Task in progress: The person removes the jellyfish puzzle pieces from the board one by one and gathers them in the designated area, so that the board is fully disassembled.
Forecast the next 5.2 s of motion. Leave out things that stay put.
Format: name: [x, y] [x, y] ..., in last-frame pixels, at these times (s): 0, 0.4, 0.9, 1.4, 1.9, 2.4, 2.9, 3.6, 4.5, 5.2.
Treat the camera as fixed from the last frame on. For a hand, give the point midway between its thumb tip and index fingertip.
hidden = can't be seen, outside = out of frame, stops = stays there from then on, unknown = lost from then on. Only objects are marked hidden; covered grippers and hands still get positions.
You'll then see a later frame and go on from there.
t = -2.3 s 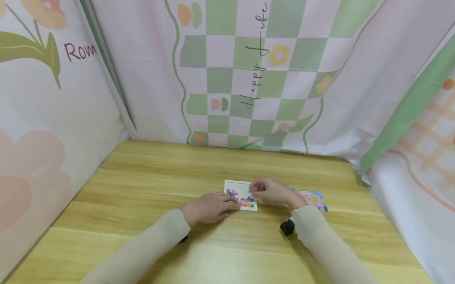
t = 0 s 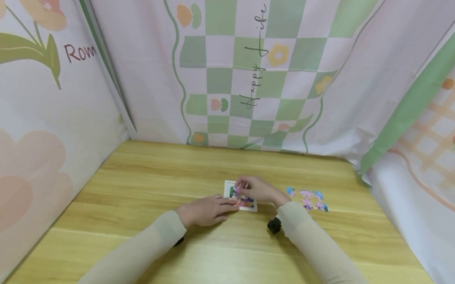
green and pink puzzle piece: [235, 192] [250, 192] [279, 196] [291, 201] stops
right hand: [246, 191] [260, 192] [290, 195] [303, 199] [302, 200] [301, 199] [289, 197] [266, 199] [260, 202] [260, 202]

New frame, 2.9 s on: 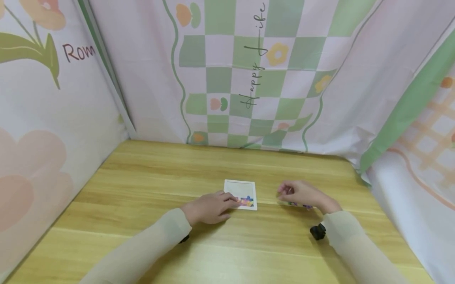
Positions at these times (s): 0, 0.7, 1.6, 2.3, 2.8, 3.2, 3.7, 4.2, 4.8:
blue and orange corner puzzle piece: [249, 202] [249, 202] [249, 201] [250, 201] [253, 200] [271, 201] [304, 208] [325, 217] [326, 218]
right hand: [289, 197] [266, 198] [259, 201] [260, 201] [262, 199] [280, 199] [313, 205] [334, 213] [335, 215]

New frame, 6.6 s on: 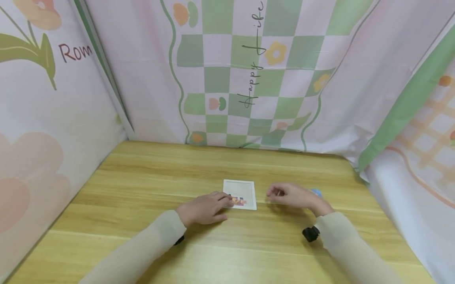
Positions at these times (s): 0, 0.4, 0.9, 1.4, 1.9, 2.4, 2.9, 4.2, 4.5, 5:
pink and orange edge puzzle piece: [240, 201] [240, 201] [239, 202] [238, 200] [253, 203] [290, 208] [307, 214] stops
right hand: [278, 198] [256, 201] [248, 201] [248, 201] [262, 202] [299, 207] [316, 213] [315, 212] [310, 208] [280, 202]

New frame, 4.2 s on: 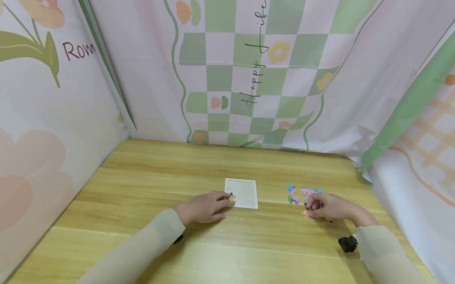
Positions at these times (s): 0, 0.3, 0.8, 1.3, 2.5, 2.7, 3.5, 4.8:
orange corner puzzle piece with dark blue tab: [232, 198] [232, 198] [232, 198] [232, 198] [230, 199] [230, 199] [253, 200] hidden
right hand: [317, 211] [312, 208] [282, 202] [250, 197] [242, 196] [241, 196] [261, 197] unknown

